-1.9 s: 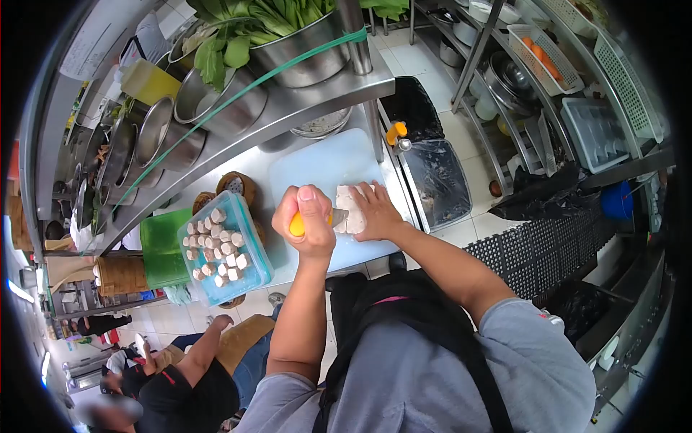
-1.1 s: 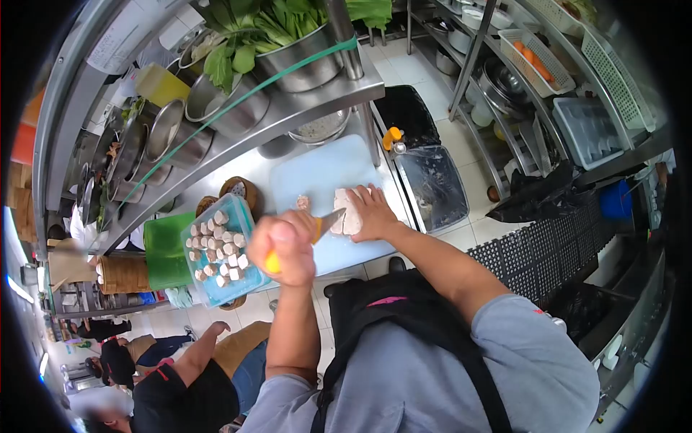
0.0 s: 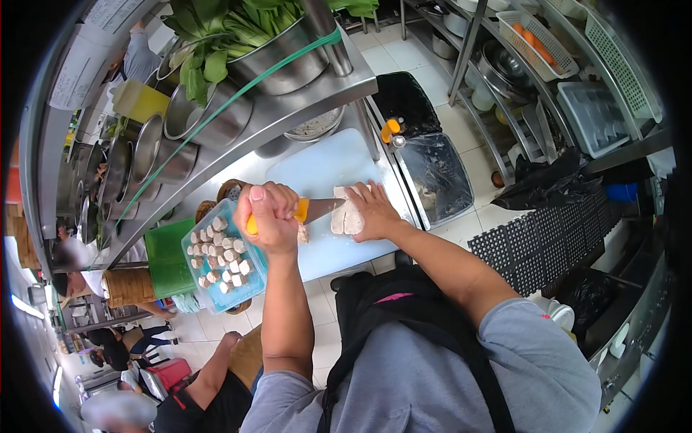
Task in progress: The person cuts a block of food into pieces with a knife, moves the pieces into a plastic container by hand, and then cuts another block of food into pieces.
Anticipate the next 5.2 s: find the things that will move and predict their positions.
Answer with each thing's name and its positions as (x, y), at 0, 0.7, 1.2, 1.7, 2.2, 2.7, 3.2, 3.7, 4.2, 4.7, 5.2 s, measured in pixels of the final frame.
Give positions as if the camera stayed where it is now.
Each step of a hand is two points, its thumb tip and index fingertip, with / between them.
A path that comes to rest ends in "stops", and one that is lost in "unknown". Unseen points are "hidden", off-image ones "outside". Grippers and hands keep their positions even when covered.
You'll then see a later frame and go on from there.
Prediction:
knife with yellow handle: (307, 210) (316, 192) (321, 194) (310, 193) (316, 189) (322, 183) (278, 239) (281, 284) (305, 300) (282, 278) (301, 251)
pale pink food block: (348, 211) (348, 211) (349, 211) (348, 213) (349, 212) (349, 212) (355, 211) (350, 189) (351, 166) (351, 174) (351, 174)
pinkish food strip: (303, 231) (303, 231) (303, 231) (303, 231) (303, 231) (303, 231) (303, 231) (303, 231) (303, 231) (297, 241) (311, 249)
left hand: (257, 189)/(271, 208) (288, 155)/(295, 182) (286, 158)/(294, 181) (257, 175)/(275, 195) (278, 167)/(287, 191) (292, 147)/(300, 171) (235, 253)/(251, 263) (256, 307)/(259, 302) (305, 325)/(296, 314) (296, 297)/(290, 295) (311, 277)/(304, 276)
right hand: (360, 238)/(351, 188) (360, 237)/(351, 188) (360, 238)/(351, 187) (360, 237)/(355, 186) (359, 237)/(354, 186) (359, 236)/(355, 186) (367, 234)/(350, 186) (357, 225)/(329, 181) (338, 202)/(313, 172) (321, 239)/(310, 231) (323, 250)/(314, 240)

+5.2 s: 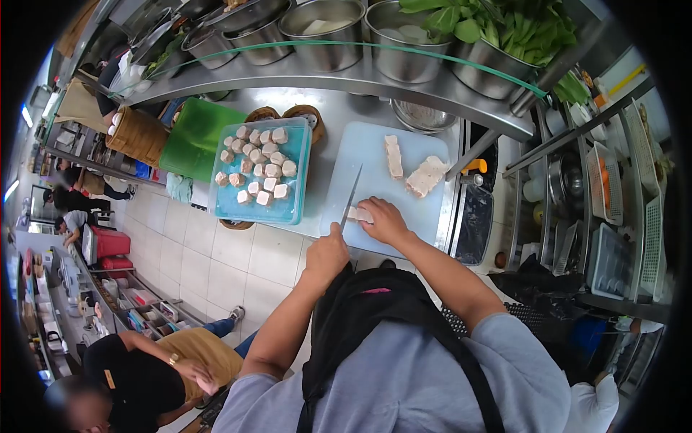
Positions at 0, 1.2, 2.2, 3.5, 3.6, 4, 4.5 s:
knife with yellow handle: (347, 210) (354, 207) (365, 210) (371, 213) (373, 210) (344, 169) (349, 172)
left hand: (341, 238)/(334, 234) (346, 235)/(342, 231) (356, 244)/(351, 238) (363, 246)/(359, 237) (365, 243)/(360, 235) (338, 203)/(334, 189) (345, 220)/(351, 208)
right hand: (364, 222)/(363, 208) (372, 224)/(374, 206) (375, 227)/(372, 210) (380, 225)/(379, 211) (380, 225)/(379, 212) (370, 225)/(369, 201) (362, 226)/(362, 213)

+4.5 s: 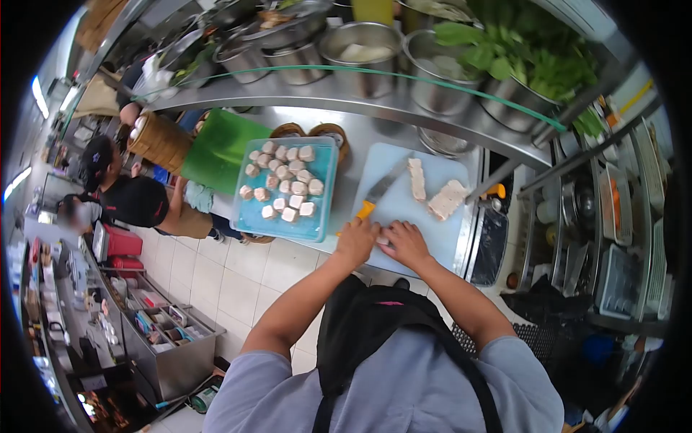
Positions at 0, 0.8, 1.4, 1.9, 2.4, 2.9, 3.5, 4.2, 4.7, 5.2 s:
handful of pale food cubes: (382, 239) (279, 216) (274, 217) (278, 222) (283, 227) stops
left hand: (368, 240)/(374, 229) (246, 216)/(243, 204) (247, 190)/(251, 178) (244, 176)/(244, 167) (253, 175)/(251, 163) (254, 186)/(256, 178) (254, 179)/(253, 171) (268, 188)/(263, 175) (267, 191)/(264, 183) (287, 183)/(285, 172)
right hand: (384, 247)/(385, 233) (261, 224)/(262, 207) (256, 223)/(255, 210) (254, 222)/(253, 206) (270, 191)/(267, 180) (276, 196)/(281, 183) (272, 186)/(270, 177) (303, 202)/(304, 181) (312, 212)/(305, 194) (315, 206)/(309, 190)

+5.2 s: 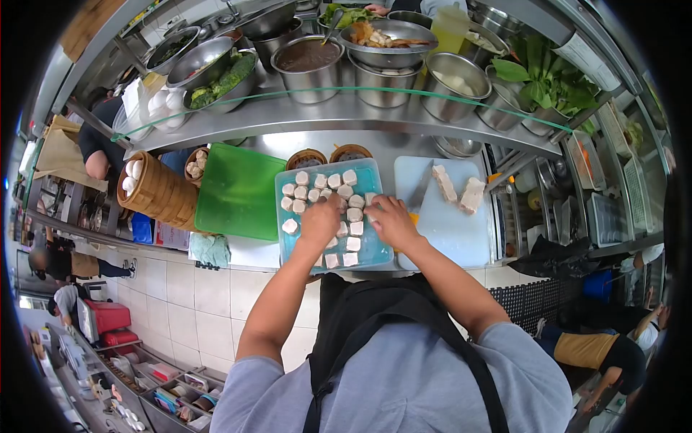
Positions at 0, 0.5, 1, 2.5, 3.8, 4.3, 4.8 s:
knife with yellow handle: (418, 198) hidden hidden (414, 197) (428, 226) (426, 221) (426, 217)
pale food strip: (444, 184) hidden hidden (439, 191) (430, 228) (433, 222) (434, 222)
left hand: (342, 212)/(336, 202) (332, 265)/(330, 240) (331, 260)/(335, 241) (415, 232)/(415, 220) (427, 249)/(420, 248) (427, 241)/(421, 241) (430, 240)/(423, 240)
right hand: (376, 229)/(369, 215) (352, 253)/(342, 237) (350, 251)/(333, 233) (449, 206)/(446, 192) (439, 237)/(435, 223) stops

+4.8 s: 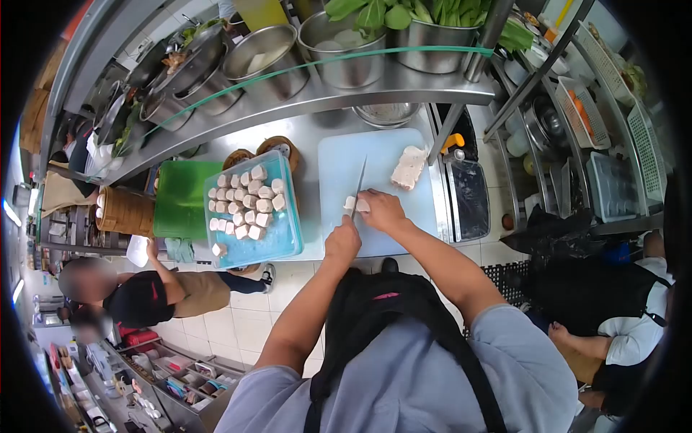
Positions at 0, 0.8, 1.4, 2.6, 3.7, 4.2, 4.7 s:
knife with yellow handle: (356, 199) (357, 210) (357, 210) (364, 212) (324, 211) (313, 252) (256, 271)
pale food strip: (359, 205) (361, 215) (360, 215) (366, 218) hidden hidden hidden
handful of pale food cubes: hidden hidden hidden hidden (353, 214) (356, 207) (352, 192)
left hand: (354, 225)/(348, 225) (350, 238)/(345, 234) (351, 240)/(346, 237) (357, 241)/(352, 237) (330, 232)/(323, 231) (317, 271)/(312, 271) (263, 295)/(261, 296)
right hand: (366, 217)/(362, 201) (367, 224)/(367, 209) (367, 224)/(365, 208) (374, 225)/(371, 213) (359, 232)/(356, 205) (355, 223)/(348, 207) (342, 204)/(339, 192)

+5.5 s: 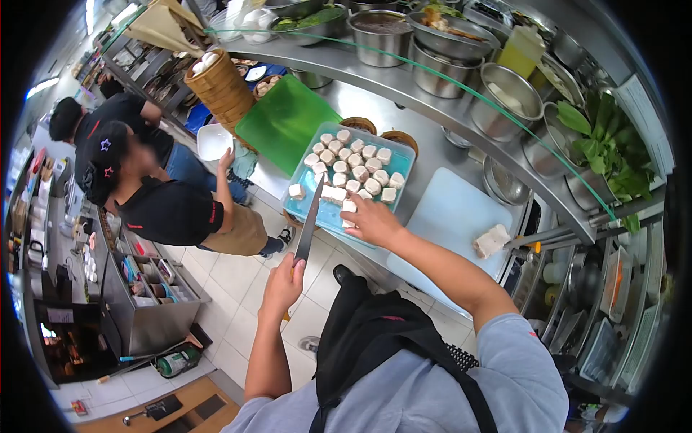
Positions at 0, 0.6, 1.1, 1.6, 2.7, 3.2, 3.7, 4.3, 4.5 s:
knife with yellow handle: (307, 235) (378, 265) (429, 248) (433, 240) (449, 252) (484, 240) (508, 254) (508, 254) hidden
pale pink food block: (491, 241) (488, 241) (472, 254) (457, 259) (460, 253) stops
handful of pale food cubes: (349, 212) (363, 221) (363, 221) (363, 221) hidden hidden hidden hidden hidden
left hand: (304, 264)/(299, 267) (366, 283)/(365, 270) (406, 250)/(409, 236) (407, 263)/(405, 252) (435, 248)/(442, 237) (501, 208)/(488, 214) (517, 218)/(498, 230) (517, 213)/(500, 227) unknown
right hand: (351, 231)/(347, 218) (483, 232)/(498, 220) (456, 275)/(478, 239) (449, 274)/(467, 255) (453, 268)/(471, 248) (447, 267)/(468, 246) stops

